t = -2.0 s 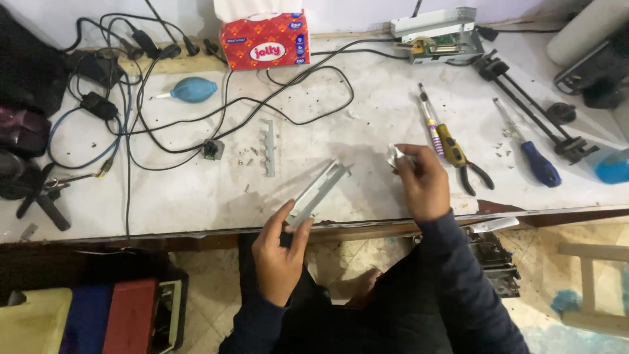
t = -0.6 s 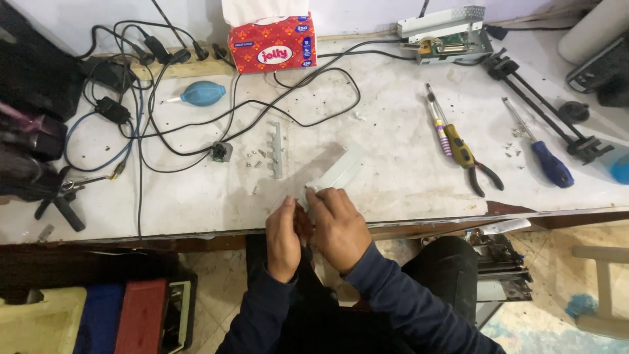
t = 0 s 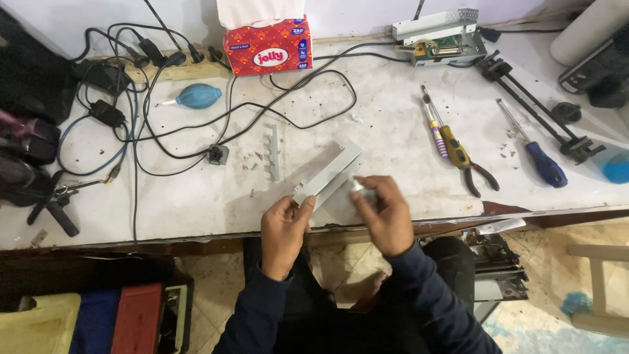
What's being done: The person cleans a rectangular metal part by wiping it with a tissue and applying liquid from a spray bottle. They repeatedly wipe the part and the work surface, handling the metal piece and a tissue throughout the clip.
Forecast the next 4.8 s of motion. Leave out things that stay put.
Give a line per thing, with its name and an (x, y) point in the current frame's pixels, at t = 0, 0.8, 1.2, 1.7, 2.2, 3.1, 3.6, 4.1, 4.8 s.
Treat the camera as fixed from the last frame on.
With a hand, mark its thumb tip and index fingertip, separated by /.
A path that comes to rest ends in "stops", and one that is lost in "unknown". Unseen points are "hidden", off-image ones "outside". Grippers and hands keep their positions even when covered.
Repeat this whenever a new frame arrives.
wide slotted metal bracket: (327, 175) (327, 174) (327, 173) (334, 172) (333, 171) (333, 171) (340, 170) (348, 170) (329, 157)
crumpled white tissue: (358, 186) (362, 142) (379, 152) (402, 165) (377, 218) (415, 248) (411, 238) (361, 182) (306, 180)
left hand: (310, 199)/(308, 216) (306, 196)/(304, 219) (305, 196)/(304, 219) (303, 190)/(296, 214) (330, 226)/(318, 206) (398, 277)/(399, 239) (320, 202)/(316, 184) (325, 195)/(322, 180) (311, 195)/(314, 199)
right hand: (354, 195)/(357, 186) (372, 144)/(362, 139) (391, 141)/(381, 134) (403, 174)/(407, 166) (374, 225)/(378, 226) (411, 255)/(399, 237) (415, 242)/(410, 225) (367, 192)/(368, 177) (311, 193)/(311, 192)

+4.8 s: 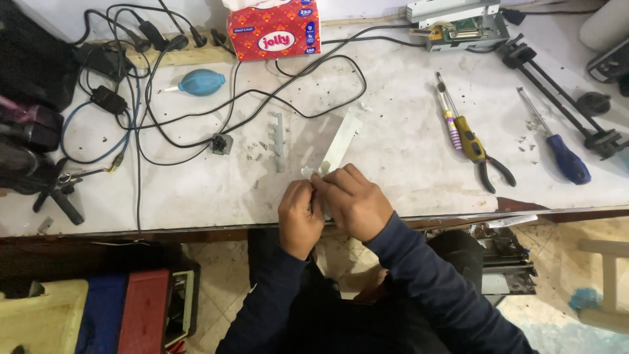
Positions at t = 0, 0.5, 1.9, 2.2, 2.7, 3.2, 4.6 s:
wide slotted metal bracket: (337, 149) (339, 148) (372, 66) outside outside (445, 2) (445, 2)
crumpled white tissue: (313, 174) hidden (411, 144) (418, 143) (419, 142) (411, 153) (399, 157)
left hand: (317, 188)/(321, 192) (316, 189)/(320, 191) (342, 90)/(341, 103) outside/(413, 12) outside (336, 64)/(359, 3) (273, 164)/(271, 169)
right hand: (317, 187)/(317, 187) (321, 186)/(319, 188) (420, 155)/(417, 144) (427, 153)/(422, 143) (429, 153)/(422, 143) (424, 160)/(418, 148) (409, 160)/(409, 155)

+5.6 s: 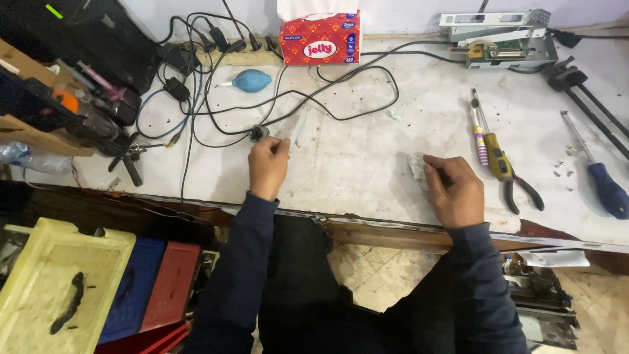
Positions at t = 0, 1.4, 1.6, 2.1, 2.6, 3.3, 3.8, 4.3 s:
narrow notched metal strip: (295, 133) (391, 172) (388, 179) (390, 174) (390, 172) (389, 181) (390, 174) (390, 172)
crumpled white tissue: (417, 166) hidden hidden (420, 148) (379, 181) (398, 167) (411, 156) hidden
left hand: (285, 141)/(288, 148) (374, 187)/(370, 193) (375, 188)/(368, 194) (374, 187)/(368, 193) (369, 186)/(369, 195) (401, 167)/(392, 166) (378, 198)/(382, 166) (377, 201)/(379, 184)
right hand: (427, 165)/(427, 161) (384, 188)/(378, 183) (405, 171)/(398, 164) (421, 153)/(421, 147) (382, 199)/(376, 190) (374, 212)/(368, 209) (416, 172)/(416, 161) (384, 206)/(376, 201)

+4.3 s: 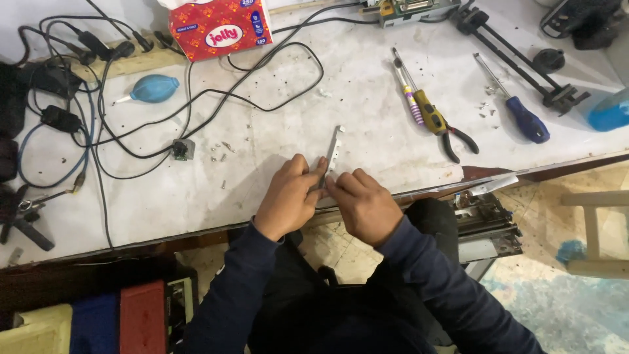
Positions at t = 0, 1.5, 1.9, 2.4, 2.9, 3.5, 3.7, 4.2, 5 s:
crumpled white tissue: hidden (375, 117) (394, 130) (364, 140) (358, 140) (345, 137) (349, 139) (359, 145) (376, 156)
left hand: (327, 189)/(326, 171) (320, 186)/(324, 165) (311, 174)/(314, 170) (327, 185)/(320, 176) (321, 184)/(322, 174) (318, 184)/(323, 177) (315, 185)/(323, 176) (314, 187)/(322, 179) (323, 185)/(324, 157)
right hand: (336, 192)/(327, 190) (378, 121)/(375, 116) (393, 129)/(394, 123) (351, 141)/(359, 131) (354, 144)/(357, 135) (349, 143)/(350, 138) (335, 171)/(337, 172) (327, 182)/(332, 187) (378, 163)/(379, 156)

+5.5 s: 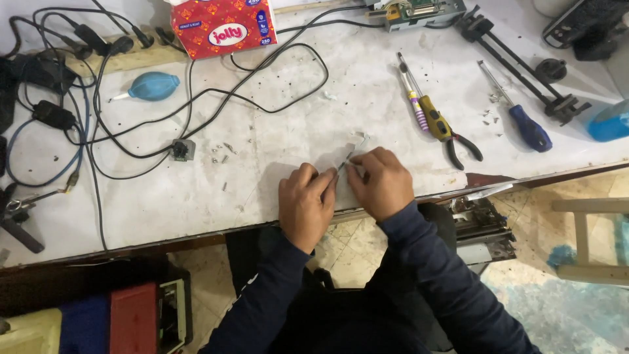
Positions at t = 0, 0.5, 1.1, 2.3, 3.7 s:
narrow notched metal strip: (345, 159) (343, 157) (343, 158) (303, 150) (335, 160)
crumpled white tissue: (352, 165) (383, 126) (407, 123) (396, 129) (334, 193)
left hand: (335, 179)/(335, 174) (333, 182)/(333, 175) (320, 177)/(324, 172) (299, 171)/(320, 173) (330, 165)/(334, 159)
right hand: (350, 168)/(354, 162) (376, 126)/(385, 121) (406, 126)/(413, 117) (396, 129)/(393, 123) (337, 202)/(336, 200)

